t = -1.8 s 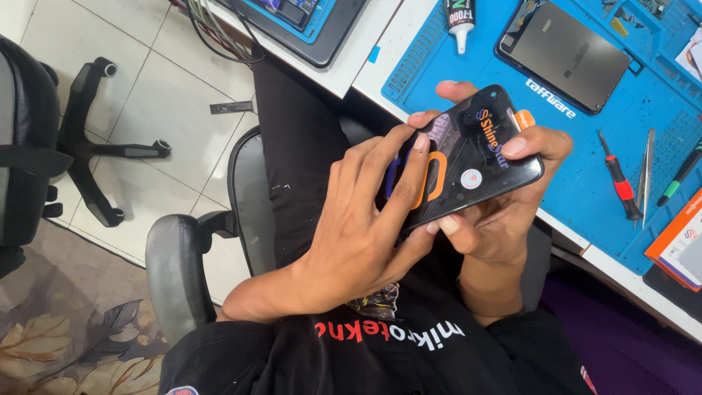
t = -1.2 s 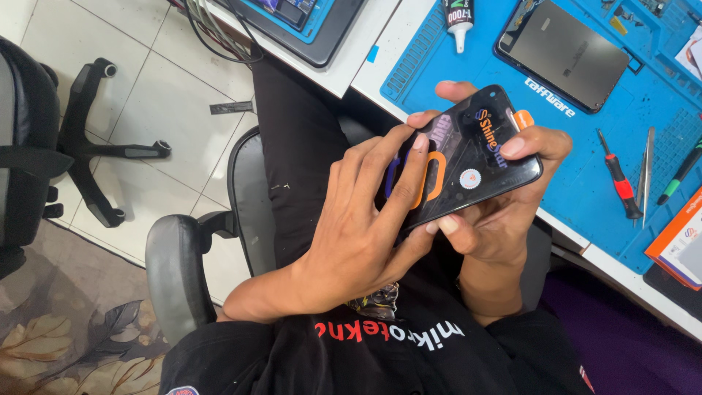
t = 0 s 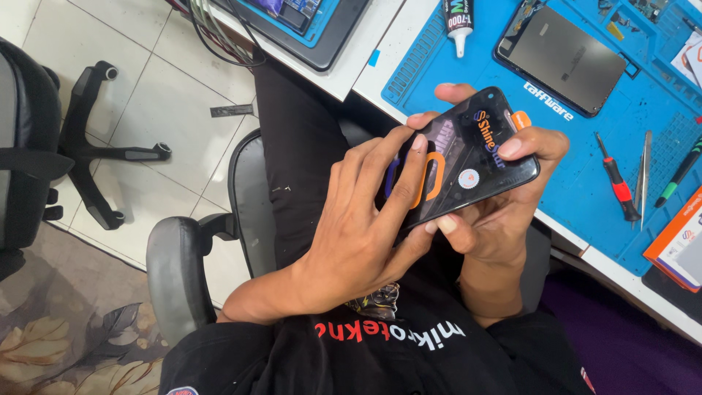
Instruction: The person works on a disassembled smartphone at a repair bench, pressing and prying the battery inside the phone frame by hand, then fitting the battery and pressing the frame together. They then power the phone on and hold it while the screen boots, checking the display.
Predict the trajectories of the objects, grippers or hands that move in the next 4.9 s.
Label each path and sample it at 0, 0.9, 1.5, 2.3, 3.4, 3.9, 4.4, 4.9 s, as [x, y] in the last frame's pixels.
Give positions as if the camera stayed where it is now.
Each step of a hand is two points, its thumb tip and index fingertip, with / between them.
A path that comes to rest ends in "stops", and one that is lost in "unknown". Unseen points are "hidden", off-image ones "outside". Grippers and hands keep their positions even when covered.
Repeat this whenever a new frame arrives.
black smartphone with ShineStar screen film: [455, 159] [453, 160] [278, 123] [23, 119] [199, 116] [206, 120] [167, 104] [141, 110]
white charging cable: hidden hidden hidden hidden [313, 219] [306, 237] [230, 205] [228, 213]
left hand: [431, 225]/[423, 143] [429, 225]/[421, 142] [256, 182]/[295, 119] outside/[86, 90] [226, 148]/[197, 91] [226, 133]/[216, 99] [178, 109]/[188, 96] [174, 128]/[142, 79]
right hand: [430, 214]/[510, 138] [429, 212]/[506, 139] [357, 158]/[378, 72] [161, 161]/[150, 154] [320, 243]/[320, 227] [307, 255]/[305, 247] [224, 211]/[221, 203] [220, 216]/[222, 215]

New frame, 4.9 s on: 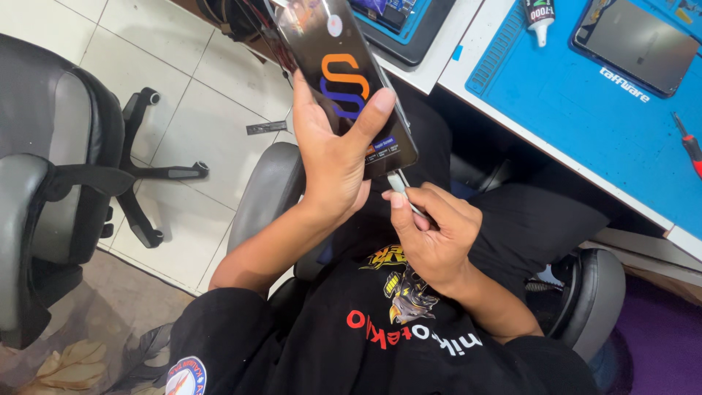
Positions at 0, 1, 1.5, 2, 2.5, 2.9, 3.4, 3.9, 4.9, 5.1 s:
black smartphone with ShineStar screen film: [349, 86] [386, 94] [413, 95] [416, 94] [396, 99] [392, 97] [389, 98] [391, 99] [397, 101] [397, 103]
white charging cable: [399, 187] [403, 184] [406, 187] [397, 198] [395, 200] [390, 198] [386, 198] [386, 200] stops
left hand: [388, 97]/[346, 58] [435, 133]/[374, 76] [421, 137]/[391, 70] [425, 131]/[435, 100] [433, 135]/[420, 101] [429, 130]/[412, 102] [427, 130]/[407, 104] [428, 129]/[407, 100] [431, 136]/[408, 108] [431, 138]/[408, 109]
right hand: [393, 190]/[392, 190] [394, 186]/[394, 178] [407, 174]/[407, 165] [401, 179]/[398, 166] [393, 183]/[391, 169] [387, 183]/[386, 168] [384, 184]/[383, 169] [385, 185]/[385, 169] [391, 184]/[386, 172] [391, 185]/[387, 173]

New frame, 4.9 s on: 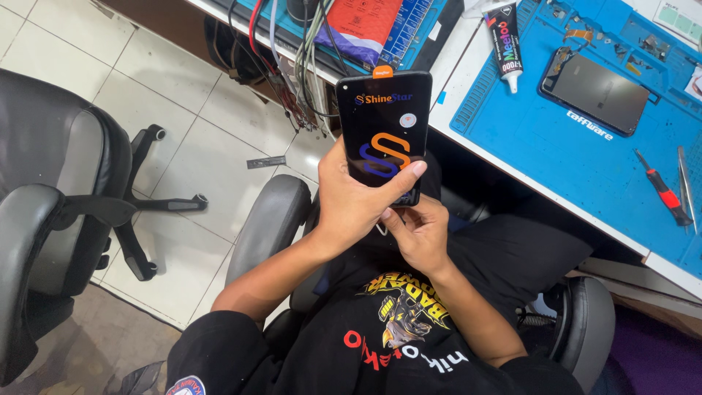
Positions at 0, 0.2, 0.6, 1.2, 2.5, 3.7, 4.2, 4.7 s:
black smartphone with ShineStar screen film: [386, 136] [386, 138] [386, 137] [393, 137] [393, 136] [402, 138] [472, 158] [524, 162]
white charging cable: [382, 229] [382, 231] [382, 230] [383, 230] [372, 233] [373, 236] [410, 265] [441, 151]
left hand: [417, 167]/[396, 142] [418, 169]/[397, 143] [418, 168]/[395, 142] [425, 176]/[398, 127] [424, 172]/[376, 115] [428, 179]/[385, 119] [483, 221]/[458, 137] [517, 225]/[512, 119]
right hand: [383, 213]/[379, 201] [383, 214]/[379, 202] [384, 213]/[380, 202] [384, 213]/[383, 201] [375, 215]/[379, 204] [385, 247]/[385, 189] [522, 213]/[549, 88] [538, 212]/[583, 100]

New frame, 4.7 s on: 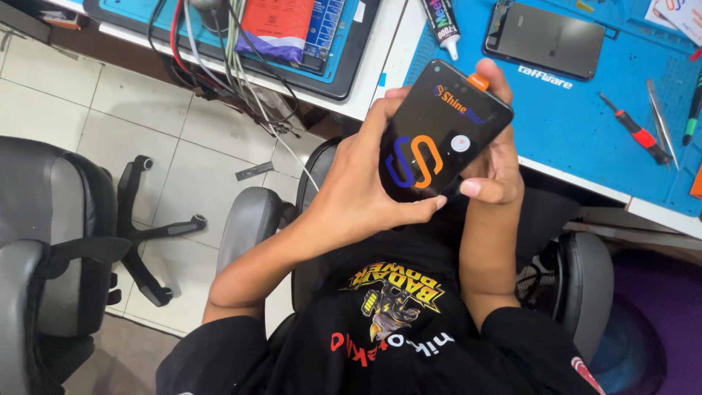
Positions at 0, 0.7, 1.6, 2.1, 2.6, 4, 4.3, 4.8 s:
black smartphone with ShineStar screen film: [439, 137] [428, 137] [467, 111] [472, 101] [481, 93] [464, 112] [460, 117] [456, 125]
left hand: [443, 203]/[416, 95] [437, 203]/[403, 98] [405, 145]/[427, 105] [426, 154]/[429, 100] [446, 179]/[425, 95] [452, 187]/[420, 108] [451, 189]/[414, 114] [456, 190]/[406, 120]
right hand: [464, 185]/[483, 60] [471, 157]/[453, 48] [545, 98]/[498, 27] [546, 97]/[509, 20] [555, 94]/[520, 18] [535, 113]/[486, 34] [529, 114]/[479, 33] [519, 124]/[465, 47]

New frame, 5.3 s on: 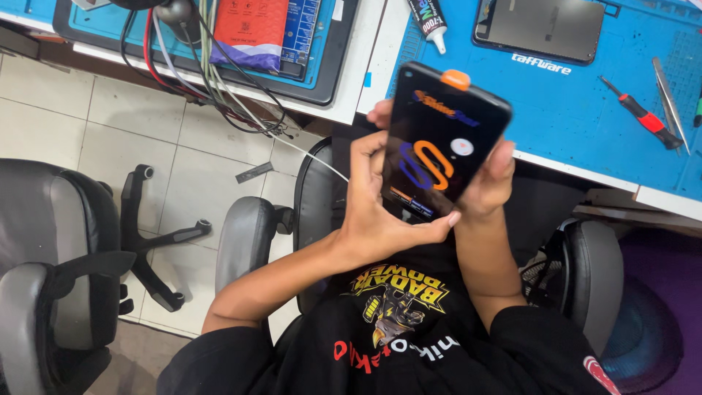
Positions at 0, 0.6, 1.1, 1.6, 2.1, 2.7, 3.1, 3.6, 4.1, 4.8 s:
black smartphone with ShineStar screen film: [439, 143] [423, 145] [425, 143] [424, 143] [422, 143] [419, 138] [382, 132] [210, 150] [206, 129] [255, 129]
left hand: [453, 217]/[395, 139] [437, 236]/[409, 145] [438, 237]/[412, 149] [438, 237]/[412, 148] [440, 235]/[413, 148] [440, 232]/[408, 136] [418, 222]/[366, 140] [304, 207]/[206, 144] [287, 194]/[195, 133] [331, 201]/[252, 131]
right hand: [514, 158]/[439, 82] [460, 188]/[433, 127] [460, 189]/[434, 128] [457, 186]/[430, 134] [455, 182]/[430, 127] [452, 179]/[423, 130] [415, 168]/[388, 139] [223, 175]/[212, 157] [230, 132]/[221, 125] [280, 148]/[253, 131]

